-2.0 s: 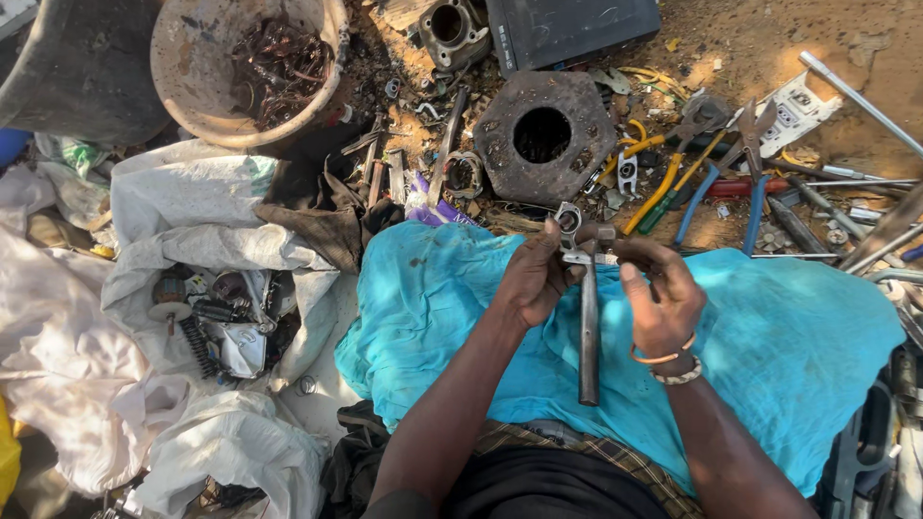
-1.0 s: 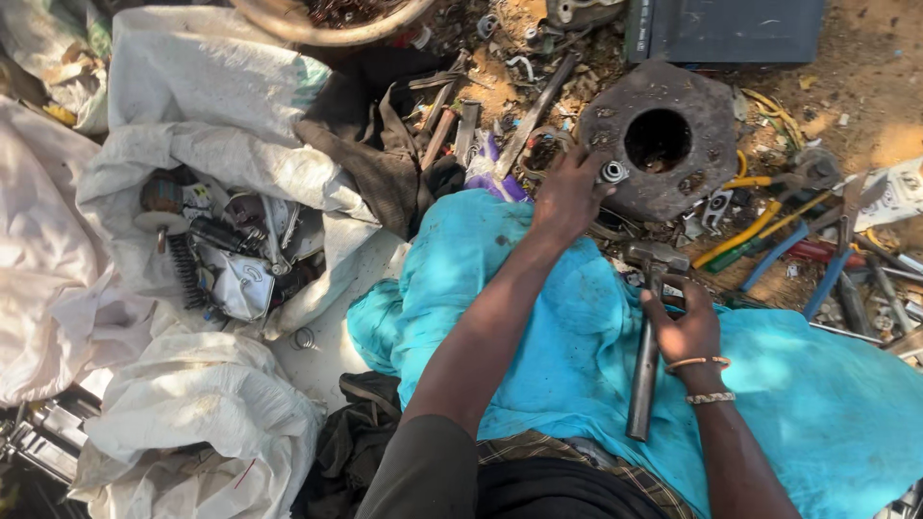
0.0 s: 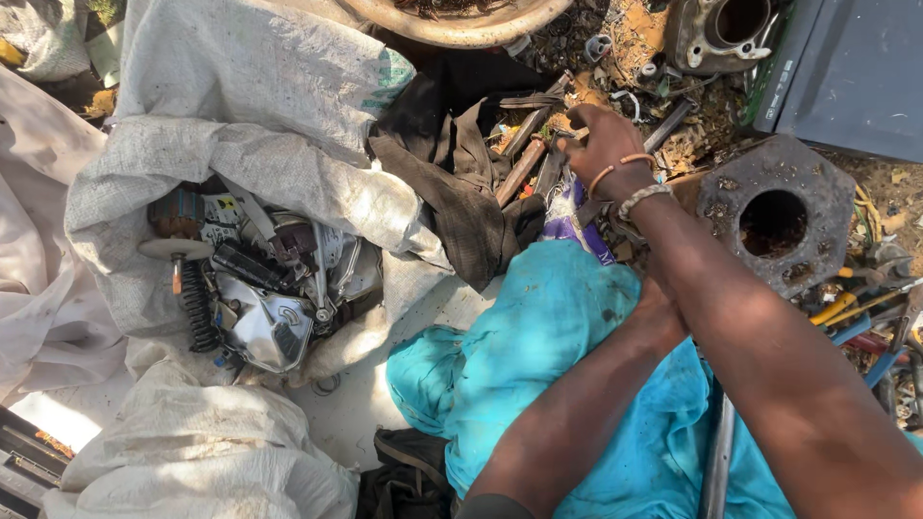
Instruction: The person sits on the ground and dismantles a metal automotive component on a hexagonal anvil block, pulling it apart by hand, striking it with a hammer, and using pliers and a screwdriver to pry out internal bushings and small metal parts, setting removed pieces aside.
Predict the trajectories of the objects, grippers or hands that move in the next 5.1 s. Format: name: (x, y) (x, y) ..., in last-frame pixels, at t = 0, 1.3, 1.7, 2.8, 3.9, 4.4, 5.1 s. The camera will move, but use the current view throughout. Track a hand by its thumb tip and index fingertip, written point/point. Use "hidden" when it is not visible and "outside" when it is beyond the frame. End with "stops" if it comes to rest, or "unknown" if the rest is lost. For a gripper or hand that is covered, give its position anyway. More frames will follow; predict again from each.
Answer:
flat steel chisel: (548, 173) (548, 173) (549, 177) (818, 196) (796, 274) (796, 265) (746, 248)
dark brown cloth: (450, 195) (473, 166) (473, 175) stops
left hand: (715, 277)/(729, 242) (729, 281)/(726, 251) (719, 237)/(721, 224) (692, 265)/(713, 232) (683, 266)/(710, 247) (688, 269)/(711, 249) (770, 280)/(777, 245)
right hand: (550, 139)/(563, 111) (530, 210)/(524, 186) (533, 152)/(555, 112) (919, 230)/outside (865, 308)/(870, 277) (838, 286)/(867, 257) (819, 309)/(860, 266)

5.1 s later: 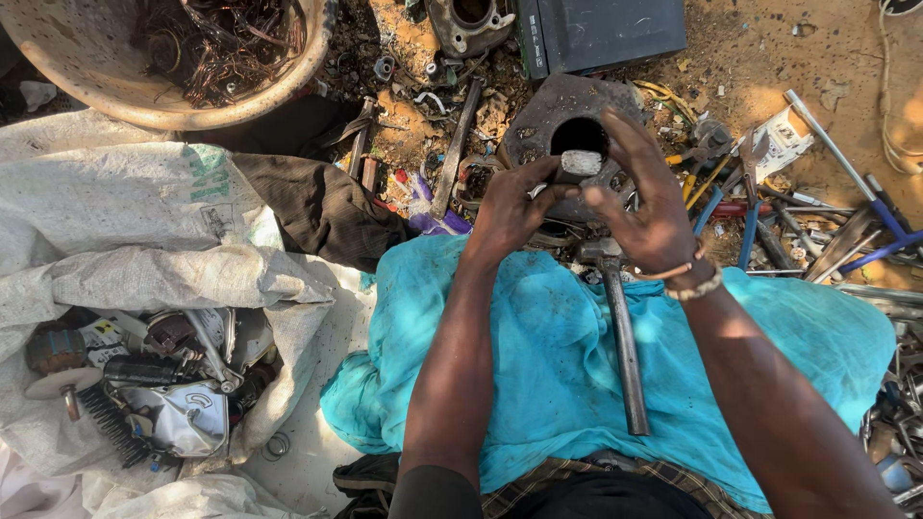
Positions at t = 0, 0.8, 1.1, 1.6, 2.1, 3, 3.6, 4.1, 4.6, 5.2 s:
steel hammer: (622, 327) (656, 334) outside (776, 213) (796, 195) (693, 235) (716, 252) (706, 332) (649, 328) (641, 326)
flat steel chisel: (568, 170) (570, 162) (581, 159) (582, 164) (580, 164) (582, 173) (580, 169) (550, 163) (411, 148) (409, 169)
left hand: (572, 188)/(565, 157) (573, 188)/(564, 155) (579, 186)/(571, 152) (583, 192)/(579, 159) (574, 185)/(571, 152) (582, 192)/(580, 163) (575, 187)/(571, 157) (566, 181)/(563, 157) (433, 153)/(418, 149) (492, 217)/(486, 204)
right hand: (593, 196)/(607, 147) (633, 304)/(634, 282) (816, 292)/(860, 268) (749, 277)/(755, 248) (765, 255)/(777, 231) (697, 254)/(718, 230) (687, 267)/(702, 258) (687, 315)/(684, 320) (627, 306)/(624, 306) (620, 321)/(619, 299)

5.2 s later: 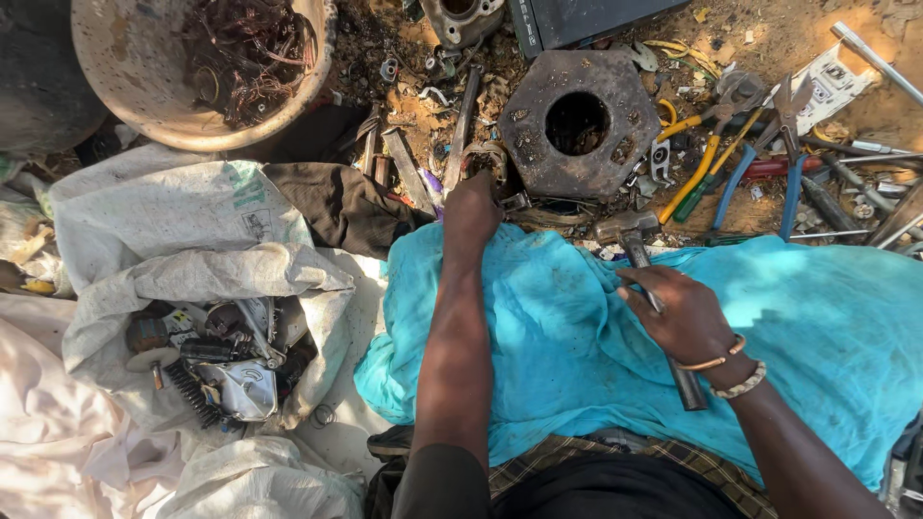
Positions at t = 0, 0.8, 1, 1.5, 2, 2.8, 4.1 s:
small silver metal part with bushing: hidden (590, 237) (688, 186) (660, 192) (635, 178) (556, 203) (517, 169)
left hand: (498, 200)/(489, 187) (556, 234)/(556, 206) (478, 163)/(487, 153) (412, 159)/(428, 158) (418, 159)/(428, 157) (556, 224)/(583, 171) (426, 142)/(410, 146)
right hand: (620, 295)/(621, 273) (629, 264)/(628, 241) (701, 189)/(679, 189) (666, 191)/(650, 192) (680, 188)/(668, 189) (593, 237)/(593, 229) (537, 180)/(547, 146)

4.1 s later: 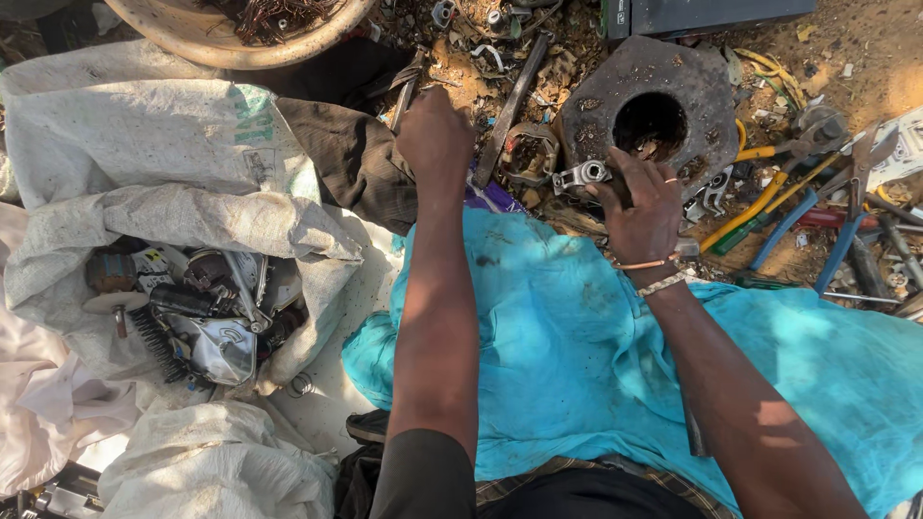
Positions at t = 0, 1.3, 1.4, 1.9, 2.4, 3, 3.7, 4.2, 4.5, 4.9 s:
steel hammer: (684, 353) (677, 329) (680, 332) (681, 336) (694, 333) (878, 329) (824, 433) outside (857, 301) (803, 287)
flat steel chisel: hidden (573, 119) (613, 138) (607, 129) (621, 140) (650, 158) (658, 155) (661, 158) (649, 161) (650, 160)
left hand: (469, 114)/(450, 114) (600, 138)/(590, 108) (634, 153)/(623, 118) (630, 152)/(620, 121) (632, 160)/(630, 114) (655, 186)/(657, 148) (658, 183)/(657, 139) (655, 184)/(657, 140) (647, 185)/(653, 145) (648, 186)/(650, 146)
right hand: (590, 187)/(612, 153) (665, 379)/(704, 339) (667, 386)/(700, 345) (669, 368)/(677, 330) (692, 333)/(675, 319) (775, 374)/(808, 335) (823, 361)/(846, 342) (905, 411)/outside (798, 359)/(814, 340) (761, 331)/(813, 289)

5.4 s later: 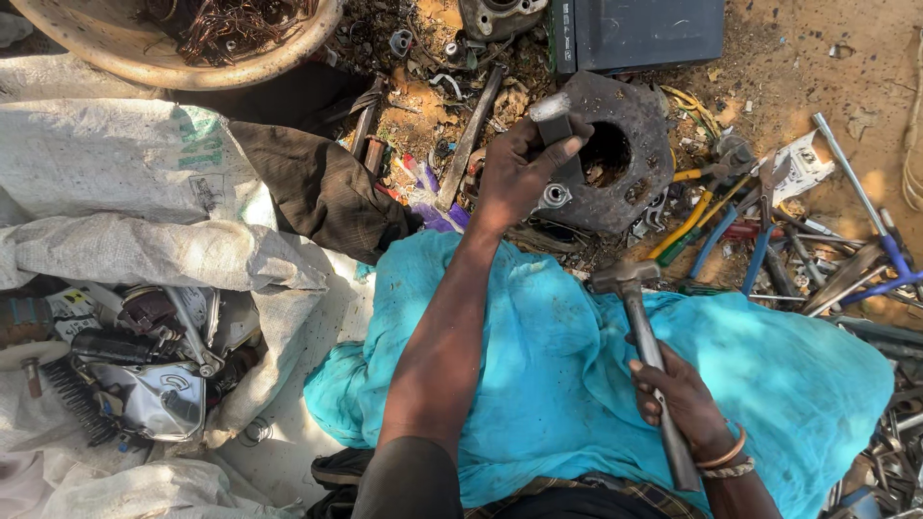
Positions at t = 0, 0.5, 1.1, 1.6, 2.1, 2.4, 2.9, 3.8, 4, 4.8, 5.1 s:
steel hammer: (650, 360) (651, 348) (667, 349) (682, 349) stops
small silver metal part with bushing: (551, 196) (551, 196) (579, 204) (639, 226) (709, 240) (710, 239) (661, 250) (657, 246) (651, 236) (553, 184) (541, 197)
flat steel chisel: (558, 138) (403, 109) (404, 158) stops
left hand: (572, 146)/(576, 127) (424, 120)/(402, 113) (581, 222)/(569, 190) (636, 215)/(611, 197) (560, 126)/(555, 144) (555, 122)/(549, 140) (578, 199)/(575, 187) (648, 267)/(657, 228) (638, 258)/(647, 213) (546, 205)/(538, 171) (518, 192)/(508, 167)
right hand: (637, 362)/(627, 343) (635, 330)/(644, 308) (587, 258)/(609, 225) (635, 264)/(633, 244) (687, 254)/(670, 247) (689, 256)/(674, 253) (679, 281)/(688, 275) (645, 283)/(659, 269) (629, 283)/(641, 266) (616, 272)/(626, 254) (556, 218)/(556, 189)

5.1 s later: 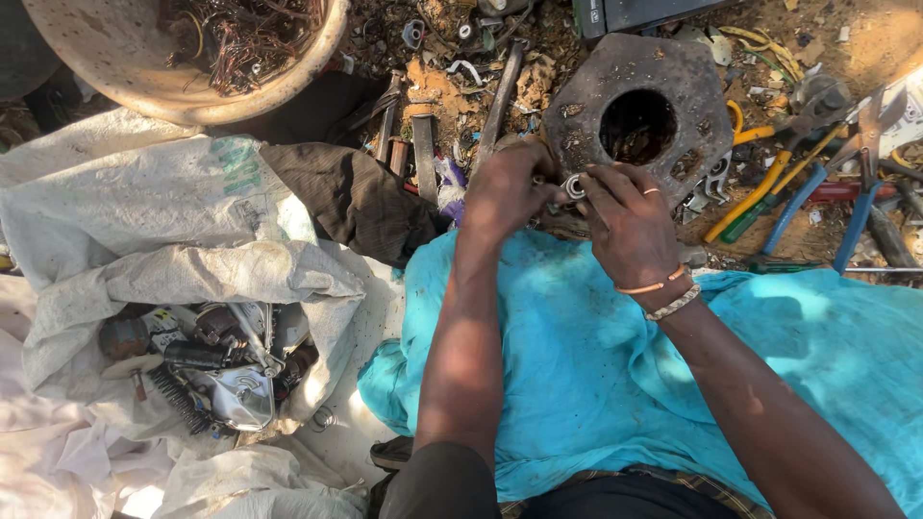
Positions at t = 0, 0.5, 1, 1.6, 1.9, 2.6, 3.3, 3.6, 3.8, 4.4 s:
steel hammer: (726, 362) (726, 362) (726, 362) hidden hidden (704, 351) (762, 397) outside (725, 313) (807, 296)
flat steel chisel: (424, 153) (420, 133) (408, 134) (542, 149) (536, 149) (605, 164) (609, 156) (615, 156) (594, 149) (610, 162)
left hand: (548, 180)/(535, 154) (428, 146)/(410, 134) (438, 129)/(419, 120) (580, 152)/(566, 129) (573, 153)/(562, 127) (608, 184)/(605, 143) (611, 182)/(593, 143) (618, 182)/(602, 144) (613, 176)/(597, 161) (615, 182)/(603, 152)
right hand: (588, 207)/(585, 176) (582, 204)/(585, 176) (587, 209)/(587, 182) (617, 204)/(594, 181) (613, 200)/(597, 179) (674, 334)/(705, 299) (724, 395)/(744, 342) (908, 412)/outside (697, 327)/(725, 264) (752, 318)/(807, 240)

